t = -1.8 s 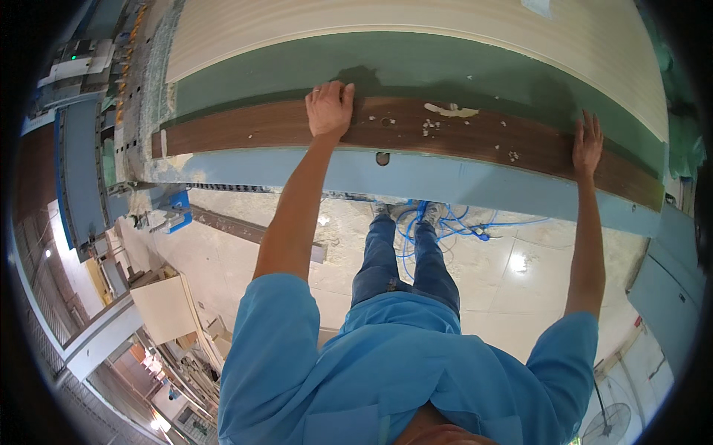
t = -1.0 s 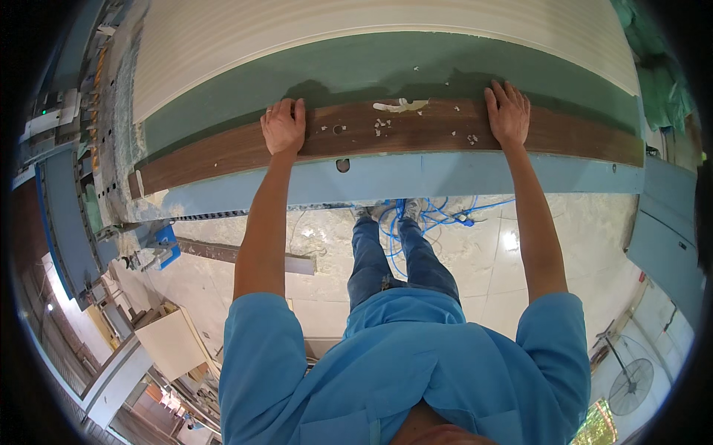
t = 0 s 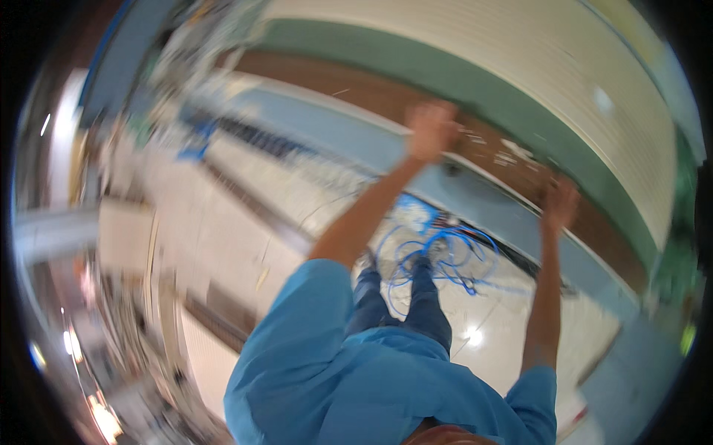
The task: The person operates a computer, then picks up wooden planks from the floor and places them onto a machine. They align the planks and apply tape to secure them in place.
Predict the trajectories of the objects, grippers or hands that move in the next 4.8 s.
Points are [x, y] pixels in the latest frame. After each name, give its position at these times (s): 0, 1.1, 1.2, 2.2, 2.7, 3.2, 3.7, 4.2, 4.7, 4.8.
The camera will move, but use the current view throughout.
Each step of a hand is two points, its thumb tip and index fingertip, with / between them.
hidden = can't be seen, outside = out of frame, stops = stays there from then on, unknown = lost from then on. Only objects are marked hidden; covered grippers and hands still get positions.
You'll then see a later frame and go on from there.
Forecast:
plain brown wooden plank: [254, 205] [282, 231] [285, 231] [216, 224] [258, 321] [309, 411] outside [458, 442] [530, 428] [546, 423]
left hand: [452, 129]/[445, 115] [339, 308]/[337, 306] [338, 308]/[336, 306] [246, 247]/[265, 249] [331, 329]/[360, 315] [280, 298]/[301, 286] [346, 333]/[359, 327] [386, 375]/[394, 366] [452, 383]/[469, 360] [476, 379]/[492, 355]
right hand: [548, 189]/[561, 178] [324, 247]/[333, 250] [324, 244]/[333, 248] [270, 267]/[276, 260] [371, 370]/[379, 359] outside outside [571, 429]/[571, 429] [625, 394]/[624, 387] [627, 392]/[627, 385]

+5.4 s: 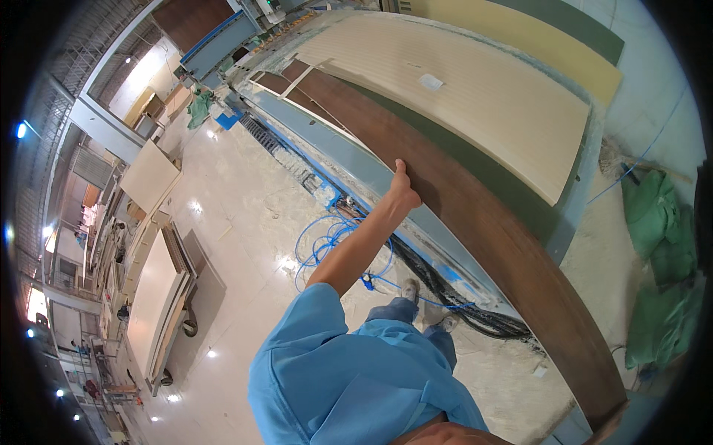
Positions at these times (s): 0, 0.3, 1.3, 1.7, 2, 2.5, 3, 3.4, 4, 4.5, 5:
brown wooden plank with cut-out holes: [315, 107] [315, 107] [354, 132] [353, 133] [353, 129] [350, 127] stops
plain brown wooden plank: [437, 178] [429, 137] [407, 133] [405, 133] [399, 136] [392, 132] [389, 118] [409, 106] [414, 101] [425, 93] [433, 99]
left hand: [399, 158]/[417, 167] [406, 128]/[418, 131] [389, 165]/[383, 173] [389, 166]/[381, 174] [390, 164]/[385, 173] [389, 167]/[381, 174] [385, 159]/[376, 167] [409, 128]/[437, 118] [413, 113]/[426, 105] [414, 90]/[434, 104] [427, 108]/[425, 111]
right hand: [629, 402]/[624, 401] [674, 331]/[667, 335] [597, 247]/[591, 267] [574, 238]/[571, 262] [564, 247]/[569, 259] [563, 249]/[572, 260] [581, 236]/[577, 247] [623, 225]/[616, 235] [631, 259]/[630, 241] [650, 229]/[645, 227] [617, 196]/[612, 214]

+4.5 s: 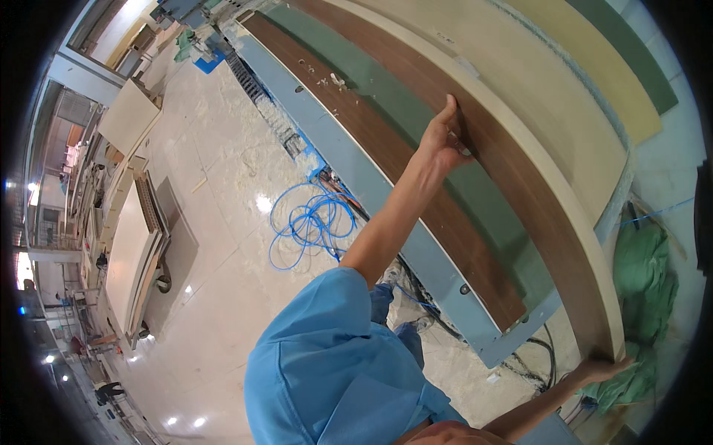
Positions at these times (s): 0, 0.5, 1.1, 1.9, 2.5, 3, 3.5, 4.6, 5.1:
plain brown wooden plank: [462, 102] [468, 105] [437, 96] [400, 108] [389, 112] [380, 98] [379, 87] [350, 61] [358, 73]
left hand: [448, 94]/[468, 116] [456, 117]/[451, 117] [413, 95]/[409, 93] [395, 141]/[391, 140] [360, 141]/[348, 140] [368, 139]/[364, 141] [376, 139]/[373, 142] [331, 37]/[336, 32] [340, 34]/[344, 35]
right hand: [628, 360]/[627, 347] [621, 306]/[608, 307] [622, 291]/[605, 292] [576, 278]/[559, 283] [553, 268]/[562, 267] [495, 200]/[507, 199] [491, 194]/[509, 185] [393, 88]/[413, 86] [405, 106]/[430, 108]

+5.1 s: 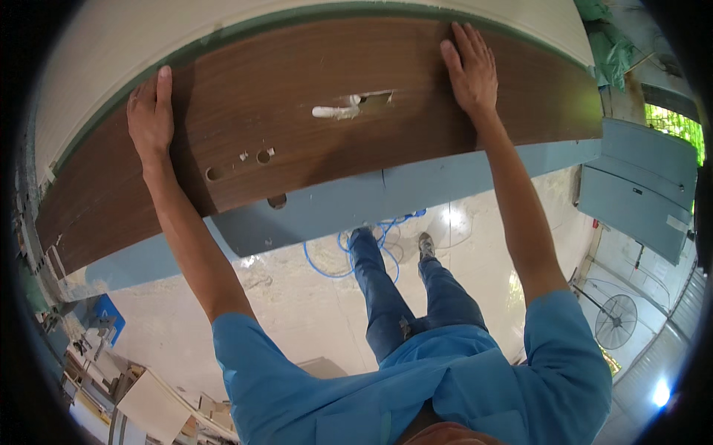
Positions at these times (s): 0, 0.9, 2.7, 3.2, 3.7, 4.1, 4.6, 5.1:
plain brown wooden plank: [306, 69] [415, 39] stops
roll of masking tape: hidden hidden [641, 248] [641, 248] [641, 246] [643, 248] [626, 277] [606, 279]
left hand: [166, 70]/[161, 70] [463, 251]/[480, 252] unknown
right hand: [442, 48]/[458, 25] [488, 284]/[490, 261] unknown

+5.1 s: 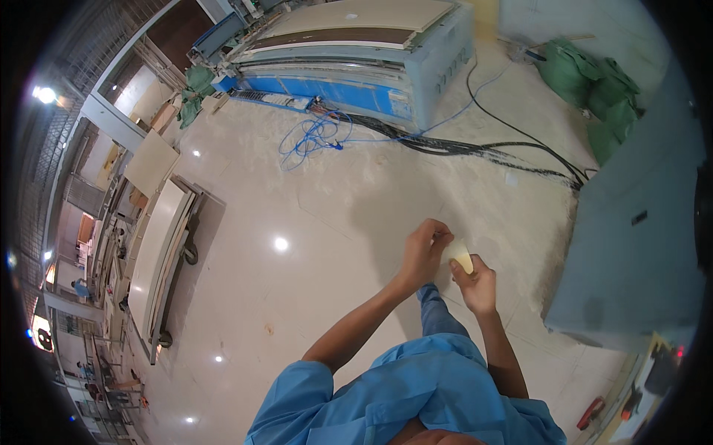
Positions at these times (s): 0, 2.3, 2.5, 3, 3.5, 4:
roll of masking tape: [460, 258] [376, 76] [377, 80] [343, 91] [341, 88] [338, 67]
left hand: [446, 234]/[443, 231] [394, 54]/[401, 46] [397, 58]/[403, 48] [405, 45]/[411, 40] [372, 50]/[378, 43] [343, 43]/[346, 47]
right hand: [452, 262]/[458, 261] [385, 67]/[384, 74] [387, 70]/[387, 77] [354, 85]/[351, 89] [349, 80]/[350, 84] [344, 59]/[345, 64]

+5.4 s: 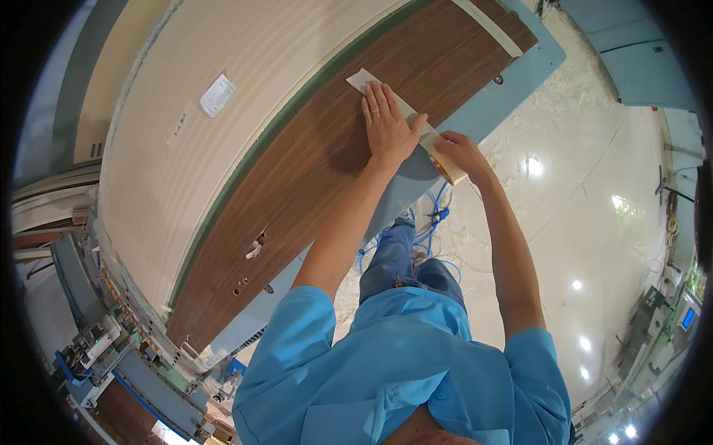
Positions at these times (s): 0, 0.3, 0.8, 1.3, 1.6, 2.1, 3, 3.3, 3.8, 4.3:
roll of masking tape: [447, 165] [438, 166] [436, 280] [365, 314] [332, 325] [305, 295] [306, 335] [287, 355] [254, 336] [258, 328]
left hand: [421, 113]/[384, 84] [435, 118]/[384, 83] [372, 206]/[352, 184] [349, 295]/[346, 292] [253, 242]/[251, 242] [232, 220]/[216, 214] [278, 304]/[276, 290] [272, 340]/[272, 336] [196, 276]/[194, 273] [227, 293]/[205, 280]
right hand: [438, 144]/[435, 144] [432, 141]/[427, 151] [433, 268]/[431, 271] [359, 315]/[367, 292] [325, 323]/[334, 300] [297, 291]/[304, 274] [300, 328]/[304, 324] [278, 353]/[282, 339] [246, 334]/[250, 319] [247, 321]/[251, 314]

